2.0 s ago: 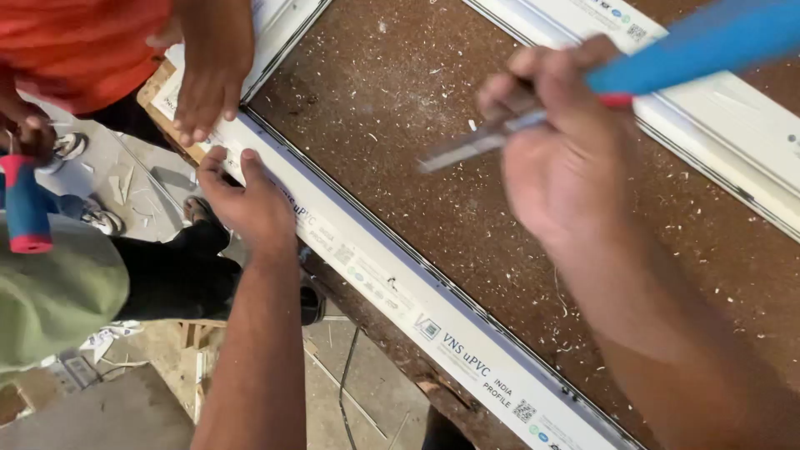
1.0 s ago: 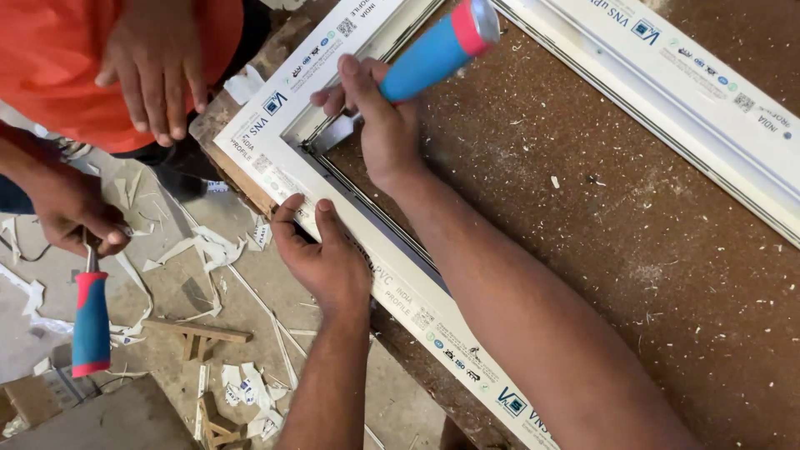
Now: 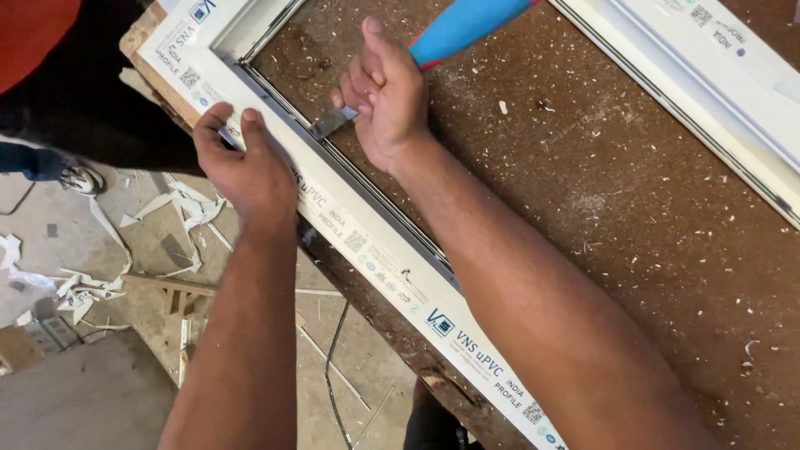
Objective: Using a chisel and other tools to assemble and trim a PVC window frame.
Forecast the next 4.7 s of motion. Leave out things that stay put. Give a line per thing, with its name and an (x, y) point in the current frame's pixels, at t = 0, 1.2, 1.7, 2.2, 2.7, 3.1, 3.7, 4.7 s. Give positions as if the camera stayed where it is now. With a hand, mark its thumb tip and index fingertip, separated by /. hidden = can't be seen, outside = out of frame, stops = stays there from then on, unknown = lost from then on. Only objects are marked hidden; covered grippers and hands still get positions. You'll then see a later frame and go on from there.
chisel with blue and red handle: (422, 53) (789, 402) outside outside outside outside outside (368, 10)
right hand: (372, 25)/(384, 81) (753, 393)/(712, 401) outside outside outside outside outside outside/(322, 36)

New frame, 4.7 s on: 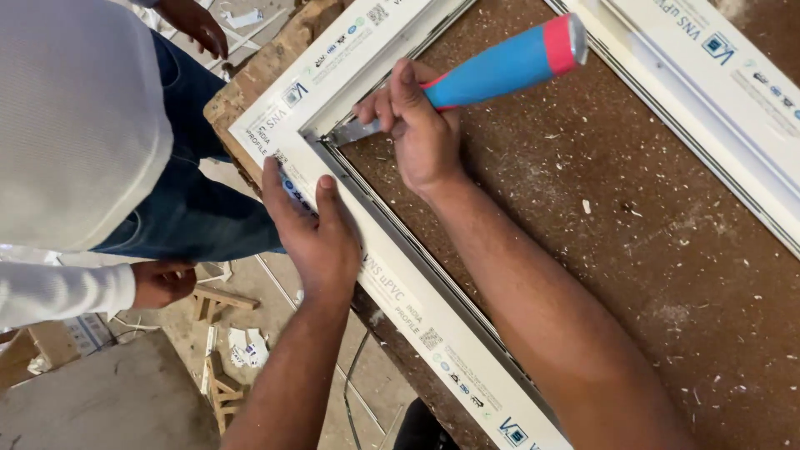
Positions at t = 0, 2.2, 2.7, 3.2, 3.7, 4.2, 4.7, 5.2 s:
chisel with blue and red handle: (444, 91) outside outside outside (521, 19) outside (361, 59) (335, 47)
right hand: (410, 69)/(393, 107) outside outside outside (525, 1)/outside (319, 5)/outside (291, 87)/(343, 92) (291, 64)/(312, 74)

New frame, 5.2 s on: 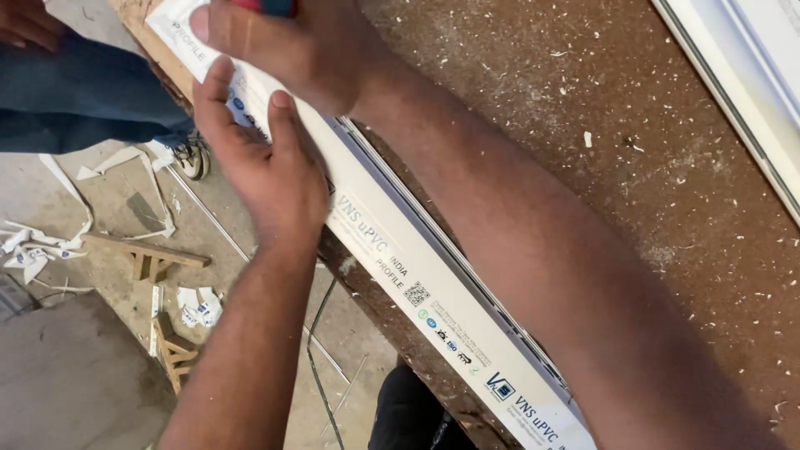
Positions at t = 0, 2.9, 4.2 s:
chisel with blue and red handle: (265, 6) outside outside
left hand: (276, 101)/(221, 72) (528, 360)/(536, 320) outside
right hand: (201, 30)/(236, 44) outside outside

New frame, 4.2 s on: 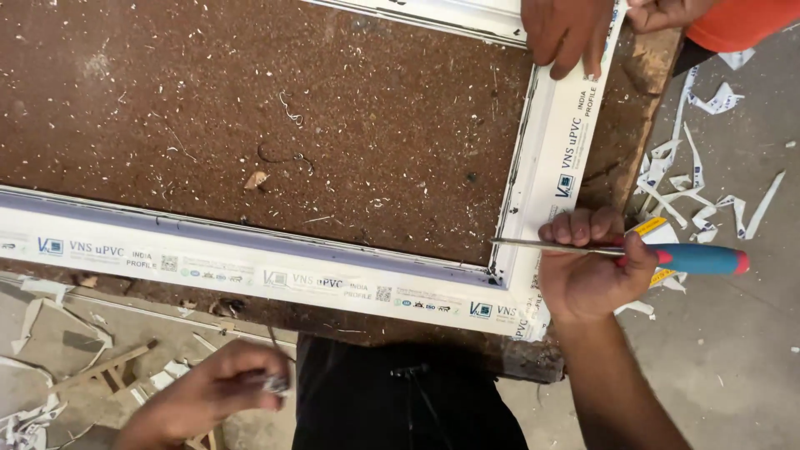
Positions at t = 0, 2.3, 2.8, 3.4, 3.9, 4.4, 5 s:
chisel with blue and red handle: (638, 254) (396, 214) (388, 236) (312, 222) (196, 167) (147, 152) (291, 116)
white uPVC window frame: (100, 244) (106, 232) (124, 241) (144, 252) (132, 256) (130, 275) (141, 290)
left hand: (276, 395)/(274, 397) (173, 274)/(150, 224) unknown
right hand: (640, 239)/(598, 247) (378, 239)/(387, 230) (370, 245)/(368, 233) (299, 247)/(302, 233) (190, 212)/(215, 212) (124, 182)/(156, 195) (259, 134)/(265, 150)

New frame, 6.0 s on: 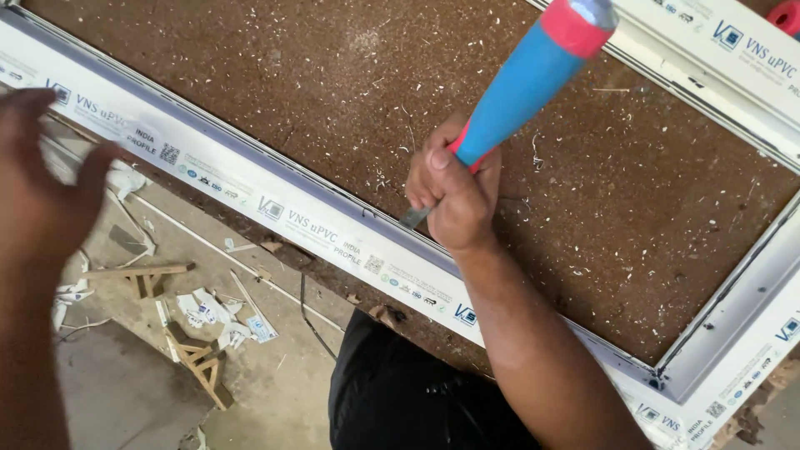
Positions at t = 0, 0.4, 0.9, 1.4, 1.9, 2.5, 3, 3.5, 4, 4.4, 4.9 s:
chisel with blue and red handle: (481, 135) (500, 152) (458, 135) (330, 85) (278, 45) (489, 218) (338, 53) (309, 33) outside outside outside
right hand: (448, 151)/(447, 159) (440, 166)/(444, 163) (414, 162)/(426, 165) (274, 111)/(301, 111) (233, 49)/(255, 66) (440, 217)/(464, 239) (297, 70)/(317, 98) (266, 60)/(284, 84) (217, 2)/(247, 46) outside outside

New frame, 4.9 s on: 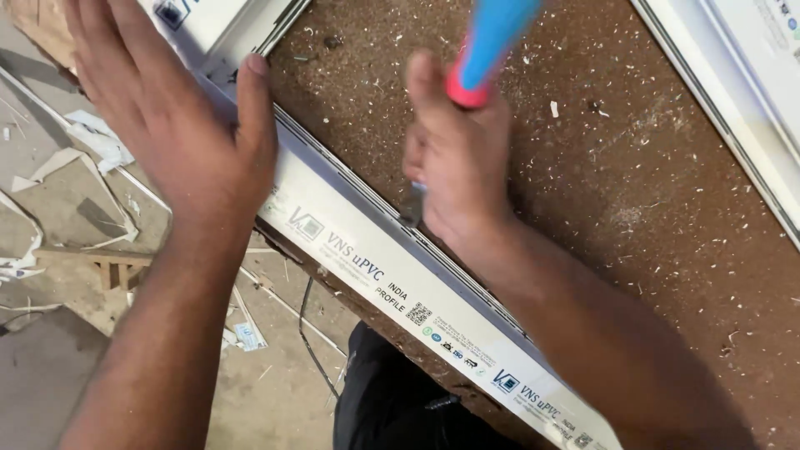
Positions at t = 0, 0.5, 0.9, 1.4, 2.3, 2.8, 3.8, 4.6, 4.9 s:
chisel with blue and red handle: (475, 72) (474, 40) (463, 65) outside outside (549, 126) (570, 258) (463, 281) (433, 197)
left hand: (253, 82)/outside (201, 79)/outside (233, 88)/outside (216, 91)/outside (209, 92)/outside (205, 85)/(156, 2) (345, 171)/(350, 175) (374, 196)/(377, 185) (378, 192)/(382, 184)
right hand: (441, 72)/(444, 99) (402, 13)/(405, 66) (414, 83)/(405, 108) outside outside (457, 94)/(444, 139) (517, 254)/(493, 270) (396, 263)/(421, 249) (353, 196)/(385, 201)

